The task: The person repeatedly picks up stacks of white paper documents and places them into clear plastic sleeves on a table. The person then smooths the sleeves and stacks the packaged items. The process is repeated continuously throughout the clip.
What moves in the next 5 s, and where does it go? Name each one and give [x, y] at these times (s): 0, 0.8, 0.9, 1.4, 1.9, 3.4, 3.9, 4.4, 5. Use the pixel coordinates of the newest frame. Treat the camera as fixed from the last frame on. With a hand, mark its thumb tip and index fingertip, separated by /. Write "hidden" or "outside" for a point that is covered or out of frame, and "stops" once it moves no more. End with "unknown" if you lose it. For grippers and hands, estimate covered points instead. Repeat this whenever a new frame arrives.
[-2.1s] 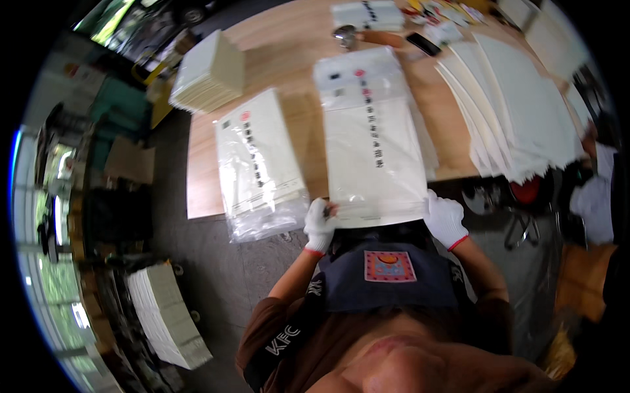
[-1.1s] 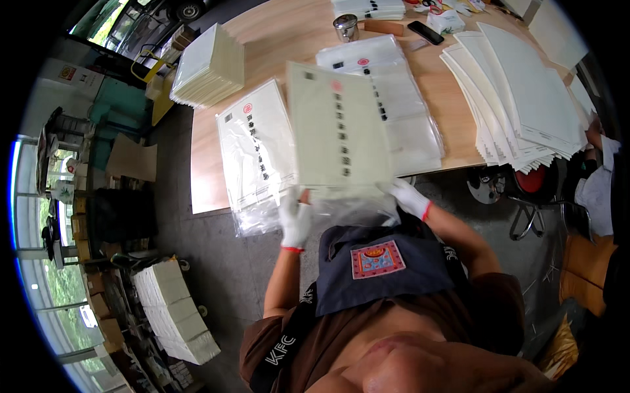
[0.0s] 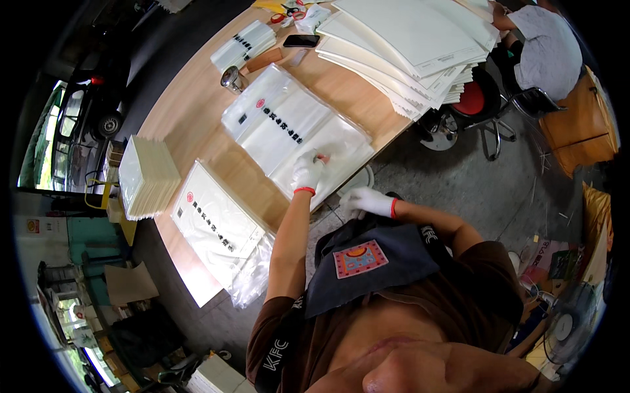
clear printed plastic sleeve: [293, 136] [308, 131] [318, 143] [326, 120] [313, 116] [297, 134] [299, 160] [305, 169] [243, 200]
stack of white paper documents: [418, 28] [418, 28] [418, 28] [405, 28] [415, 72] [298, 136] [309, 175] [301, 162] [238, 192]
left hand: [321, 158]/[322, 158] [365, 152]/[378, 139] [385, 178]/[400, 167] [359, 122]/[360, 115] [362, 84]/[372, 83] [362, 157]/[371, 143] [308, 226]/[304, 226] [323, 248]/[319, 250] [246, 256]/[243, 248]
right hand: [345, 202]/[343, 204] [329, 139]/[323, 136] [334, 154]/[331, 151] [426, 76]/[421, 65] [401, 137]/[399, 118] [331, 168]/[332, 157] [368, 172]/[373, 166] [388, 196]/[398, 195] [309, 207]/[307, 210]

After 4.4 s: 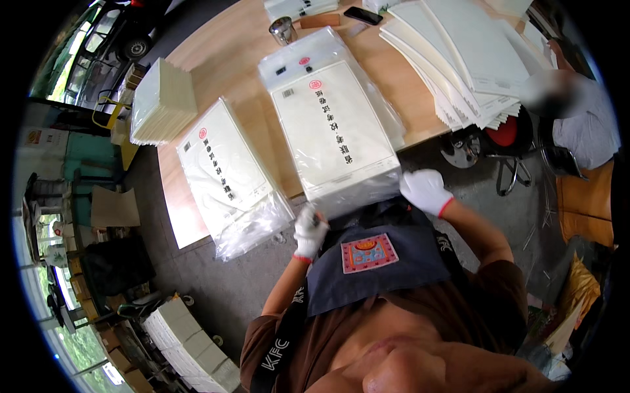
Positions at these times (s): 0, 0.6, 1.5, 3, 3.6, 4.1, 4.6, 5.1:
clear printed plastic sleeve: [337, 138] [264, 149] [228, 177] stops
stack of white paper documents: [335, 130] [261, 139] [226, 171] stops
clear printed plastic sleeve: [303, 57] [303, 57] [303, 57] [369, 102] [352, 100] [359, 116] [343, 103] [349, 118]
stack of white paper documents: [477, 49] [477, 49] [477, 49] [483, 46] [456, 97] [446, 98] [378, 131] [359, 124]
left hand: [323, 222]/[319, 222] [246, 208]/[245, 199] [351, 138]/[348, 135] [388, 110]/[391, 103] [401, 87]/[406, 88] [391, 107]/[386, 84] [377, 189]/[391, 178] [379, 146]/[384, 141]
right hand: [405, 193]/[413, 195] [323, 177]/[319, 179] [345, 194]/[343, 194] [472, 93]/[470, 87] [469, 132]/[477, 111] [445, 142]/[451, 137] [404, 145]/[398, 143] [373, 173]/[372, 156]

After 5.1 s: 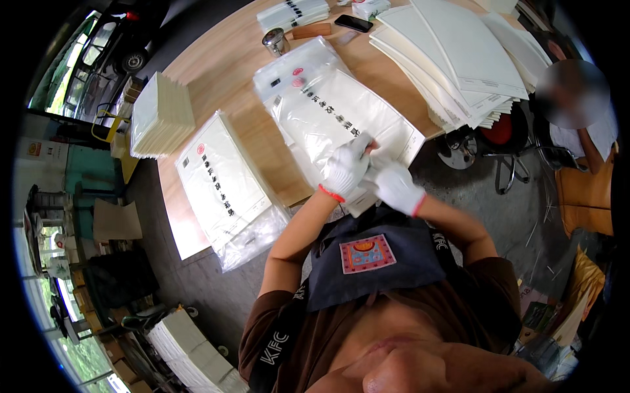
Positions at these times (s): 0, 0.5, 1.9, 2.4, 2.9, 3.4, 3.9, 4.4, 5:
clear printed plastic sleeve: [340, 128] [336, 149] [223, 193] stops
stack of white paper documents: [349, 133] [338, 159] [217, 182] [223, 185] stops
clear printed plastic sleeve: [295, 69] [295, 69] [295, 69] [295, 69] [325, 111] [358, 117] [400, 115] [408, 121] [343, 169]
stack of white paper documents: [471, 47] [471, 47] [471, 47] [471, 47] [471, 47] [471, 47] [457, 46] [459, 51] [378, 95]
left hand: [372, 153]/[376, 148] [312, 216]/[309, 217] [217, 235]/[206, 228] [337, 151]/[335, 146] [321, 118]/[322, 115] [396, 155]/[414, 144] [392, 114]/[397, 108] [418, 71]/[428, 81] [329, 125]/[333, 117]
right hand: [367, 180]/[365, 164] [397, 188]/[405, 185] [259, 200]/[266, 200] [342, 209]/[340, 208] [341, 132]/[345, 140] [346, 118]/[338, 126] [457, 91]/[460, 73] [449, 92]/[449, 84] [515, 81]/[518, 90]

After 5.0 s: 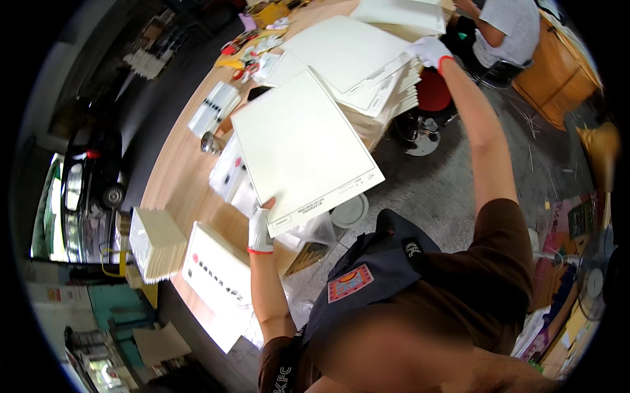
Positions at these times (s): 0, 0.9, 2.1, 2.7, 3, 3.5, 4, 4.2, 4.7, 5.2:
clear printed plastic sleeve: [295, 228] [261, 205] [281, 207] [283, 190] [280, 174] [283, 209] [282, 214] [290, 211] [223, 265] [223, 282]
stack of white paper documents: [303, 147] [315, 196] [316, 165] [321, 187] [285, 174] [289, 212] [280, 210] [285, 205] [218, 259] [220, 279]
stack of white paper documents: [346, 51] [350, 68] stops
left hand: [275, 197]/[277, 187] [284, 233]/[303, 227] [281, 195]/[282, 185] [335, 226]/[339, 216] [347, 194]/[359, 172] [328, 248]/[324, 239] [319, 277]/[315, 278] [317, 279]/[314, 278] [240, 315]/[233, 312] [238, 301]/[224, 299]
right hand: [408, 47]/[417, 53] [375, 215]/[374, 216] [346, 181]/[348, 172] [341, 170]/[333, 172] [307, 188]/[301, 179] [347, 196]/[347, 185] [365, 212]/[373, 209] [383, 213]/[387, 215] [283, 256]/[285, 259] [306, 290]/[307, 291]

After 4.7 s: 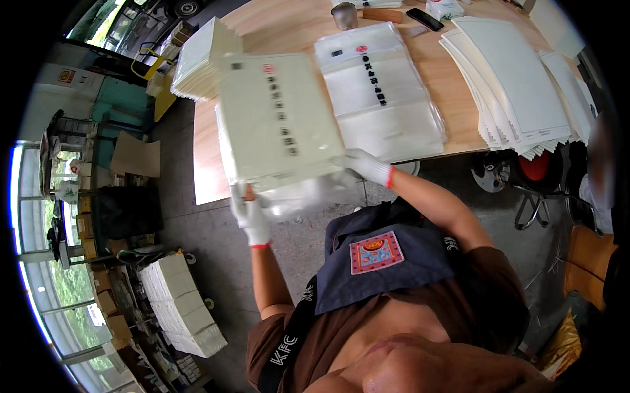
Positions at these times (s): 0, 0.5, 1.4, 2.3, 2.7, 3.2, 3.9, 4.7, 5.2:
clear printed plastic sleeve: [282, 128] [267, 145] stops
stack of white paper documents: [281, 118] [262, 138] stops
clear printed plastic sleeve: [379, 93] [379, 93] [386, 97] [417, 102] [425, 100] [418, 124] [418, 104] [377, 120] [376, 153]
stack of white paper documents: [514, 77] [514, 77] [514, 77] [512, 75] [516, 88] [477, 115] [427, 145] [386, 144] [378, 146]
left hand: [251, 187]/[245, 180] [253, 170]/[241, 158] [366, 72]/[368, 66] [441, 119]/[446, 116] [479, 104]/[484, 113] [457, 163]/[460, 136] [415, 184]/[430, 178] [384, 183]/[387, 176] [346, 224]/[340, 228]
right hand: [335, 162]/[332, 165] [328, 208]/[327, 208] [405, 123]/[407, 132] [510, 145]/[515, 130] [510, 146]/[512, 135] [465, 150]/[476, 131] [449, 156]/[442, 151] [432, 157]/[438, 147] [429, 219]/[436, 221]

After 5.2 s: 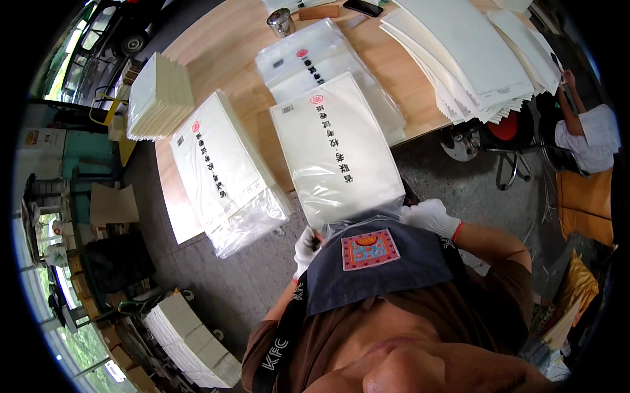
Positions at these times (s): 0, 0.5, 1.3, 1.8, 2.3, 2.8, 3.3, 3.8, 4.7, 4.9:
clear printed plastic sleeve: [337, 155] [336, 134] [222, 175] stops
stack of white paper documents: [337, 147] [333, 124] [219, 169] stops
clear printed plastic sleeve: [310, 61] [310, 61] [310, 61] [310, 61] [371, 104] [479, 123] [484, 116] [456, 117] [536, 154] [433, 99]
stack of white paper documents: [468, 49] [468, 49] [468, 49] [468, 49] [468, 49] [468, 49] [470, 41] [434, 101] [403, 146] [370, 122]
left hand: [323, 231]/[318, 236] [317, 191]/[321, 196] [215, 222]/[196, 216] [344, 129]/[342, 125] [316, 72]/[315, 66] [416, 160]/[426, 155] [410, 100]/[412, 94] [378, 81]/[384, 82] [386, 160]/[400, 136] [385, 154]/[398, 148]
right hand: [406, 207]/[413, 207] [402, 153]/[403, 154] [285, 216]/[284, 213] [348, 177]/[345, 177] [368, 118]/[372, 126] [377, 138]/[374, 130] [479, 105]/[480, 89] [467, 130]/[475, 106] [419, 154]/[423, 150] [377, 130]/[376, 128]

